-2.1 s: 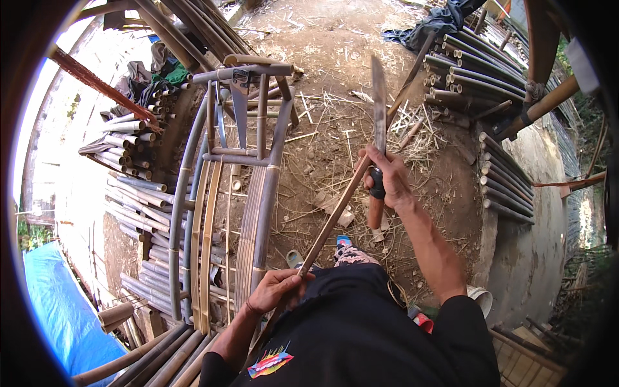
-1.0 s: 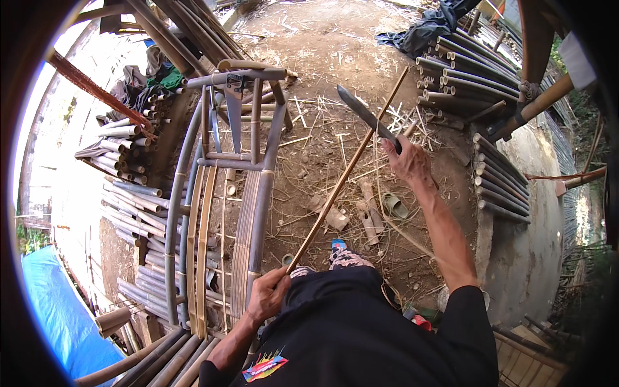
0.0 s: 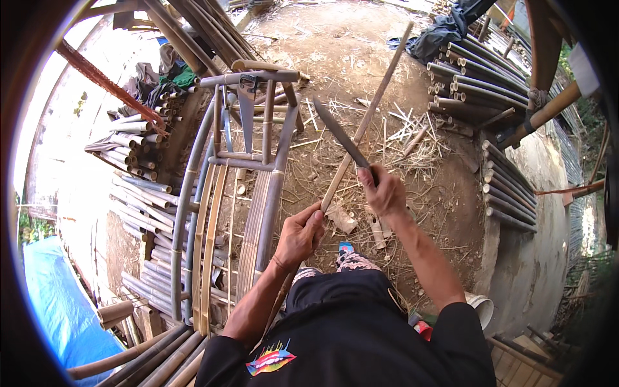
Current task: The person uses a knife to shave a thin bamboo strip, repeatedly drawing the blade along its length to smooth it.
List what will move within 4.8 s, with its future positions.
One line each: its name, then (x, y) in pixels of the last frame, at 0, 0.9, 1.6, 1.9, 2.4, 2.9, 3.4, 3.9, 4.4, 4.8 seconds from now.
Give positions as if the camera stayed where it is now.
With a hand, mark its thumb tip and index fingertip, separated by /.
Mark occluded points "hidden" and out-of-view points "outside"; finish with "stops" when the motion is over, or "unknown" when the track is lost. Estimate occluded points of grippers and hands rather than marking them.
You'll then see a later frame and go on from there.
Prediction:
large knife with wooden handle: (352, 149) (435, 105) (323, 191) (351, 156) (415, 105) (446, 120) (333, 192) (402, 119) (459, 113) (378, 121)
thin bamboo strip: (334, 186) (349, 213) (331, 173) (335, 200) (341, 217) (351, 225) (342, 166) (361, 207) (332, 216) (322, 193)
left hand: (322, 210)/(328, 203) (280, 293)/(290, 286) (305, 217)/(319, 206) (305, 244)/(320, 232) (264, 304)/(284, 295) (264, 305)/(282, 297) (322, 213)/(329, 209) (319, 273)/(326, 267) (272, 323)/(278, 322) (278, 293)/(277, 279)
right hand: (354, 180)/(366, 187) (441, 125)/(443, 140) (335, 198)/(353, 192) (367, 166)/(379, 170) (427, 126)/(435, 132) (450, 129)/(450, 145) (343, 199)/(360, 191) (415, 140)/(418, 153) (455, 113)/(443, 129) (358, 121)/(359, 126)

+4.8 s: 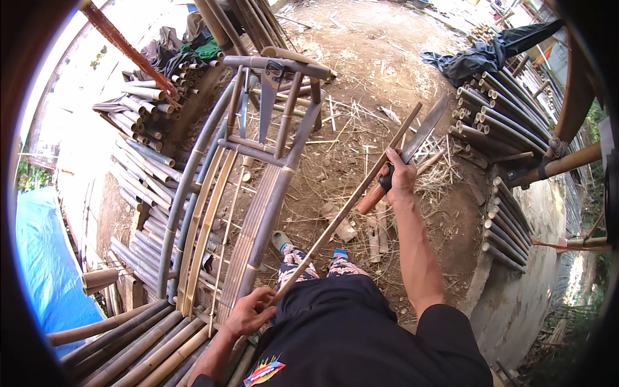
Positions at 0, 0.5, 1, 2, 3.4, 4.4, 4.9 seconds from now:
large knife with wooden handle: (409, 152) (296, 148) (294, 87) (231, 130) (258, 147) (274, 179) (269, 170)
thin bamboo strip: (339, 219) (285, 210) (300, 230) (271, 243) (274, 247) (281, 257) (283, 250)
left hand: (276, 308)/(276, 294) (228, 230)/(238, 235) (230, 221)/(238, 237) (213, 238)/(219, 255) (235, 213)/(238, 228) (261, 224)/(248, 223) (245, 229)/(237, 233)
right hand: (389, 148)/(388, 152) (289, 159)/(290, 166) (280, 90)/(283, 97) (224, 143)/(232, 145) (263, 160)/(261, 146) (284, 181)/(277, 174) (276, 172)/(268, 169)

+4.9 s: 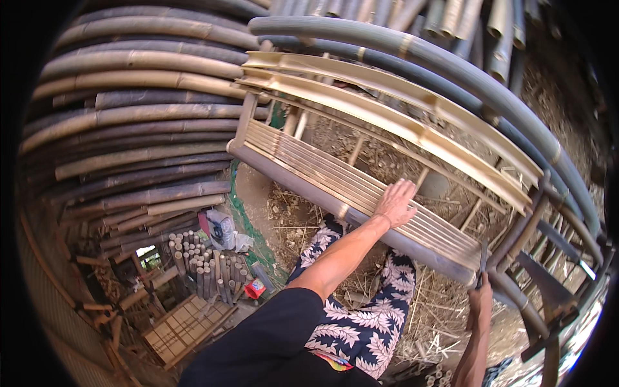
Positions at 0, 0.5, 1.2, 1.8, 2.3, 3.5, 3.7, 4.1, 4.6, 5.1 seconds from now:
large knife with wooden handle: (482, 271) (290, 145) (268, 137) (374, 200) (385, 305) (342, 385) outside outside (389, 313) (398, 303)
thin bamboo strip: (377, 185) (362, 169) (390, 165) (381, 181) (381, 181) hidden hidden hidden hidden hidden
thin bamboo strip: (392, 147) (392, 147) (392, 147) (392, 147) (360, 175) (376, 381) (368, 383) outside (388, 367) (395, 369)
left hand: (411, 208)/(406, 181) (328, 156)/(333, 155) (318, 154)/(329, 147) (341, 134)/(347, 122) (320, 177)/(320, 174) outside outside outside outside outside
right hand: (474, 285)/(485, 266) (295, 161)/(295, 137) (266, 146)/(273, 132) (343, 234)/(363, 209) (380, 299)/(390, 288) (338, 385)/(353, 383) outside outside (373, 320)/(372, 319) (383, 309)/(382, 309)

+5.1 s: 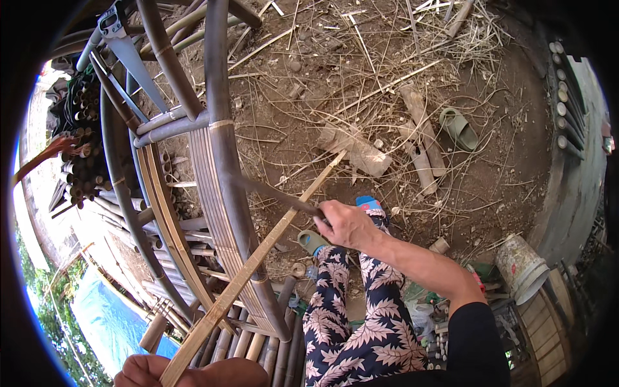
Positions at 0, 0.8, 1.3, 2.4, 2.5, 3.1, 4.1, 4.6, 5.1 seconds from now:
large knife with wooden handle: (295, 203) (423, 259) hidden hidden hidden hidden hidden hidden hidden
thin bamboo strip: (261, 252) (249, 329) hidden hidden hidden outside hidden hidden hidden
right hand: (323, 214)/(331, 210) (366, 265)/(359, 275) unknown

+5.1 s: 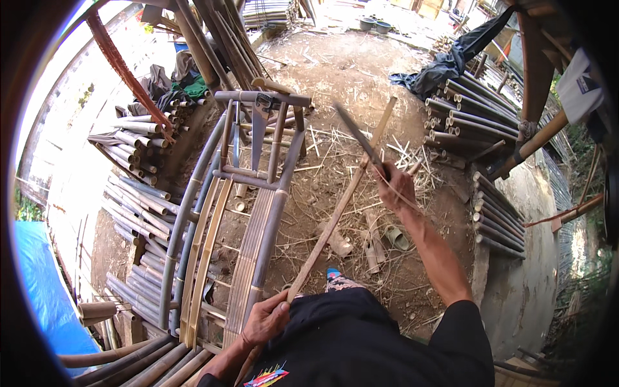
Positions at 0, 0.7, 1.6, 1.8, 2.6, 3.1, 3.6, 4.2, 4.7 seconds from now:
large knife with wooden handle: (368, 148) (338, 157) (373, 135) (384, 136) (343, 166) (383, 136) (396, 137) (314, 208) (353, 174)
thin bamboo strip: (322, 240) (305, 200) (331, 224) (334, 229) (330, 197) (342, 217) (336, 238) (174, 170) (297, 228)
left hand: (288, 302)/(294, 288) (286, 226)/(297, 216) (294, 270)/(306, 256) (294, 278)/(307, 264) (319, 222)/(323, 213) (311, 272)/(314, 259) (288, 313)/(295, 301) (264, 199)/(266, 197) (319, 244)/(319, 234)
right hand: (376, 168)/(380, 175) (348, 174)/(360, 176) (380, 159)/(387, 166) (390, 151)/(397, 157) (346, 185)/(361, 186) (382, 166)/(388, 162) (406, 150)/(412, 157) (307, 207)/(307, 214) (339, 172)/(339, 174)

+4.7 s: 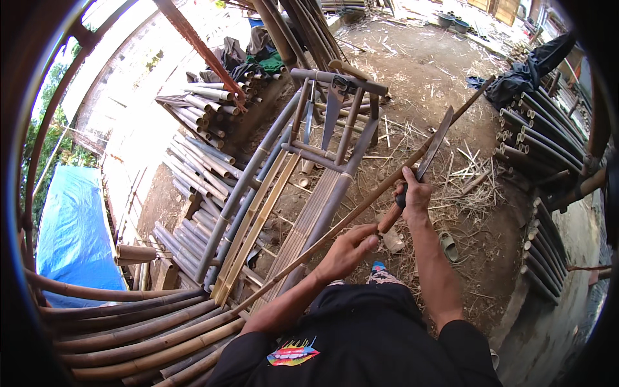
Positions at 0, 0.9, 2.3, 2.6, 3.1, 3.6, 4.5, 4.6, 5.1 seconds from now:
large knife with wooden handle: (419, 172) (381, 193) (513, 133) (432, 145) (371, 204) (431, 141) (528, 120) (542, 117) (386, 208)
thin bamboo strip: (353, 215) (365, 196) (378, 222) (360, 210) (380, 185) (380, 209) (372, 211) (353, 219) (388, 192)
left hand: (371, 235)/(374, 225) (348, 237)/(349, 228) (271, 302)/(269, 308) (335, 245)/(341, 240) (363, 215)/(370, 209) (338, 269)/(346, 260) (261, 297)/(261, 307) (259, 299)/(260, 306) (371, 228)/(376, 226)
right hand: (405, 168)/(405, 170) (385, 202)/(403, 200) (507, 133)/(514, 150) (438, 165)/(448, 171) (383, 204)/(398, 205) (432, 167)/(440, 177) (520, 123)/(525, 138) (534, 125)/(536, 142) (385, 219)/(406, 217)

